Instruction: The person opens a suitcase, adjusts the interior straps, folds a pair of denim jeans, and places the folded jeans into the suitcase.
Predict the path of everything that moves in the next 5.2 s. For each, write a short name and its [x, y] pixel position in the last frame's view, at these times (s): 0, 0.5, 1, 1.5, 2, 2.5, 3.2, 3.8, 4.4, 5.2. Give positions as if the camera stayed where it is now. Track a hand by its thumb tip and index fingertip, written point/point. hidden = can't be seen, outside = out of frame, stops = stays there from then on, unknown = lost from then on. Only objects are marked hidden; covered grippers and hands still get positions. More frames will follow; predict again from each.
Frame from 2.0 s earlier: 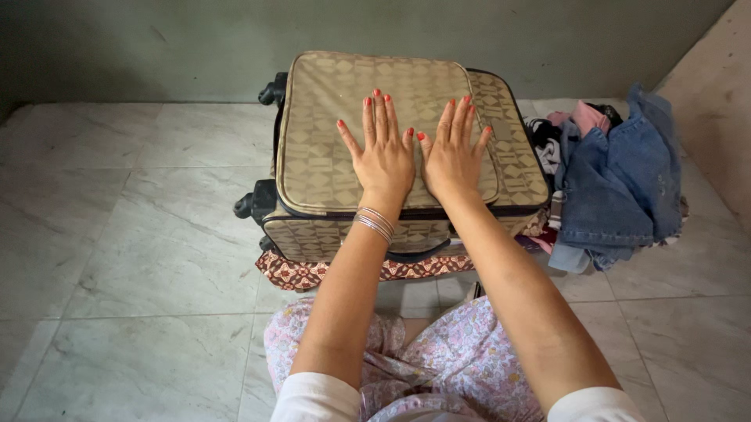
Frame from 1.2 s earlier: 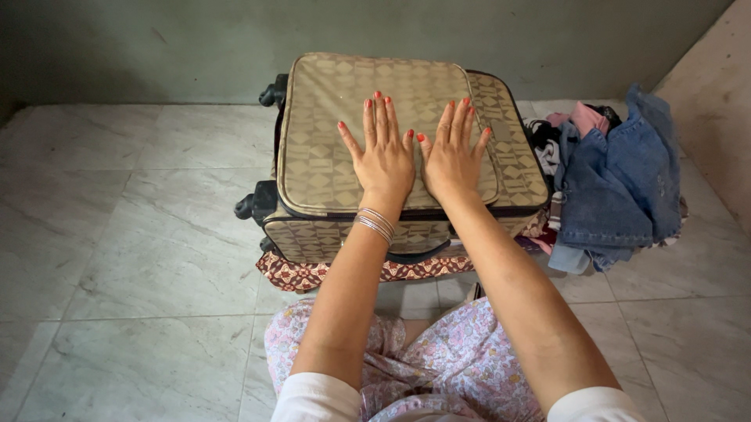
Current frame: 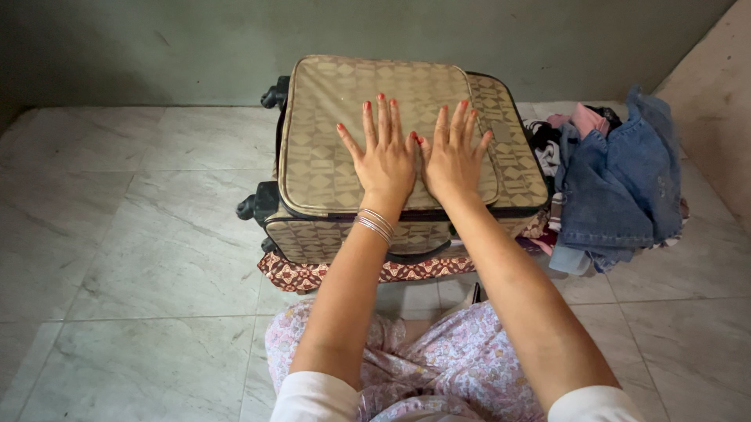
beige patterned wheeled suitcase: [402, 158] [402, 158] [402, 159] [405, 159] [404, 160] [406, 158] [402, 163] [396, 160] [235, 195] [85, 322]
left hand: [410, 136]/[390, 100] [330, 113]/[293, 91] [282, 129]/[271, 156] [274, 135]/[275, 150] [281, 134]/[282, 159] [275, 129]/[275, 142] [280, 132]/[275, 159] [252, 135]/[256, 152] [30, 249]/[45, 263] outside
right hand: [423, 138]/[446, 107] [498, 131]/[523, 106] [512, 137]/[533, 145] [515, 131]/[532, 144] [514, 129]/[524, 143] [527, 131]/[534, 138] [526, 131]/[533, 141] [496, 117]/[508, 134] [325, 113]/[346, 121] [157, 210]/[186, 205]

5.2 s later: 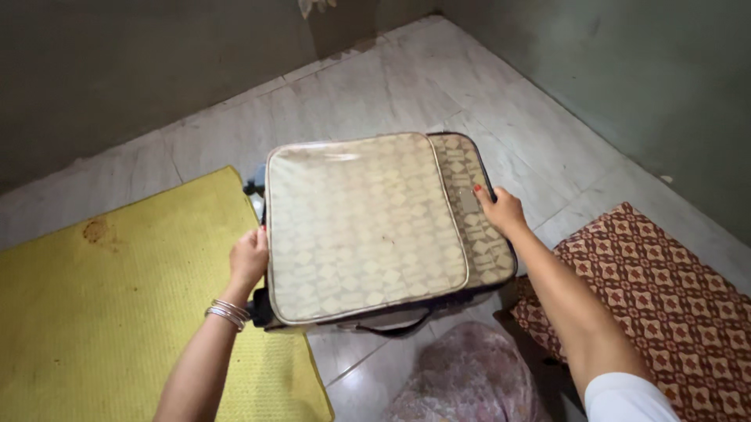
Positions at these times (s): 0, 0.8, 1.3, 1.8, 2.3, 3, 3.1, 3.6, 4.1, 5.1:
beige patterned wheeled suitcase: [383, 232] [387, 228] [383, 232] [382, 228] [381, 228] [383, 215] stops
left hand: [263, 228]/[266, 239] [286, 221]/[290, 232] [284, 229]/[285, 242] [287, 215]/[283, 225] [305, 212]/[281, 207] [304, 222]/[280, 215] [304, 214]/[281, 206] [439, 165]/[427, 148] [430, 180]/[426, 162] [435, 174]/[436, 165]
right hand: [476, 190]/[492, 201] [472, 207]/[484, 213] [473, 224]/[487, 224] [481, 223]/[494, 228] [469, 182]/[468, 178] [440, 168]/[434, 167] [440, 166]/[433, 168] [449, 167]/[436, 168] [450, 164]/[439, 164] [453, 161]/[451, 159]

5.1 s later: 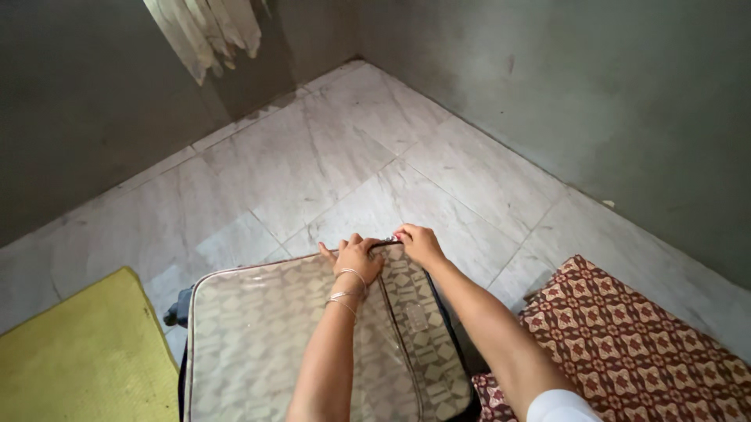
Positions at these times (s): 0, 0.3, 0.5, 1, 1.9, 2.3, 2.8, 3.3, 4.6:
beige patterned wheeled suitcase: [320, 342] [321, 341] [321, 342] [319, 343] [311, 371] [309, 367] [303, 368] [302, 375] [291, 391]
left hand: [380, 259]/[379, 246] [380, 255]/[377, 244] [379, 255]/[376, 244] [380, 262]/[385, 246] outside/[430, 349] outside/[438, 375] [426, 416]/[425, 369] [424, 399]/[427, 371] outside
right hand: [398, 234]/[395, 231] [398, 234]/[412, 242] [408, 242]/[422, 250] [401, 250]/[404, 248] [431, 316]/[440, 293] [437, 317]/[448, 300] [441, 325]/[449, 325] [440, 347]/[443, 342] outside

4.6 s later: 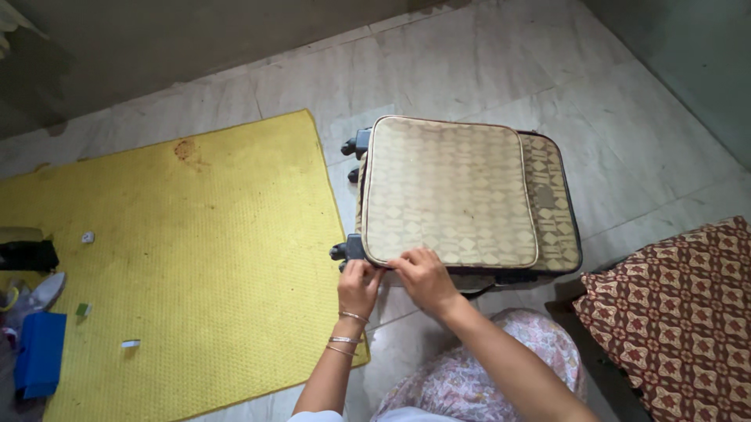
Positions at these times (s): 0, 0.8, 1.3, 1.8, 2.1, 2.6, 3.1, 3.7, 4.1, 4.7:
beige patterned wheeled suitcase: [462, 199] [471, 217] [470, 212] [471, 213] [470, 213] [463, 214] [446, 220] [450, 208] stops
left hand: [383, 270]/[370, 268] [361, 241]/[363, 235] [369, 159]/[370, 157] [370, 150]/[370, 149] [369, 145]/[373, 140] [384, 144]/[378, 134] [377, 148]/[370, 139] [375, 215]/[355, 188] [374, 222]/[354, 215] [347, 201]/[345, 197]
right hand: [399, 272]/[392, 263] [374, 247]/[367, 239] [385, 194]/[381, 171] [404, 157]/[402, 132] [405, 158]/[402, 132] [407, 161]/[420, 127] [469, 164]/[485, 138] [519, 228]/[553, 210] [519, 237]/[552, 220] [579, 216]/[576, 213]

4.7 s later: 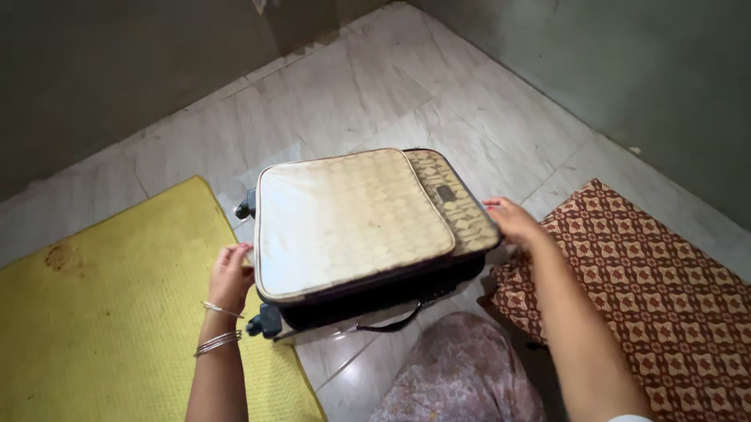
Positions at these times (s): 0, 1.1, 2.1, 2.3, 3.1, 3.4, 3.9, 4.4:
black buckled suitcase strap: hidden hidden hidden hidden hidden [430, 274] [427, 277] [431, 244]
black buckled suitcase strap: hidden hidden hidden hidden hidden hidden [313, 274] [312, 254]
left hand: [256, 259]/[253, 254] [276, 185]/[271, 180] [277, 183]/[270, 191] [281, 194]/[271, 192] [299, 274]/[293, 258] [316, 280]/[301, 259] [312, 290]/[315, 288] [314, 249]/[297, 230]
right hand: [486, 211]/[483, 207] [450, 149]/[442, 146] [440, 181]/[436, 163] [445, 192]/[444, 169] [450, 245]/[446, 224] [420, 276]/[429, 248] [420, 281]/[420, 274] [430, 244]/[425, 231]

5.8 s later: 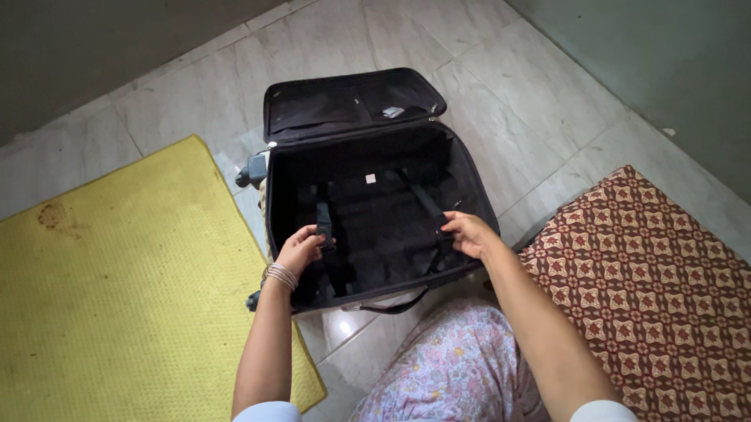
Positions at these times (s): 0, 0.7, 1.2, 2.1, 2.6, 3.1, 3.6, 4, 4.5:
black buckled suitcase strap: [442, 223] [429, 226] [431, 230] [431, 237] [442, 238] [446, 238] [444, 236] [444, 235] [440, 230]
black buckled suitcase strap: [325, 236] [337, 251] stops
left hand: [322, 237]/[325, 230] [421, 229]/[422, 233] [427, 228]/[429, 233] [424, 231]/[425, 236] [432, 241]/[433, 237] [446, 256]/[442, 243] [445, 252]/[442, 236] [440, 255]/[442, 235] [429, 247]/[429, 217]
right hand: [445, 227]/[442, 217] [434, 237]/[431, 211] [435, 240]/[435, 243] [437, 246]/[438, 238] [445, 231]/[446, 234] [451, 230]/[453, 232] [450, 233]/[449, 236] [447, 233]/[444, 237] [455, 230]/[459, 227]

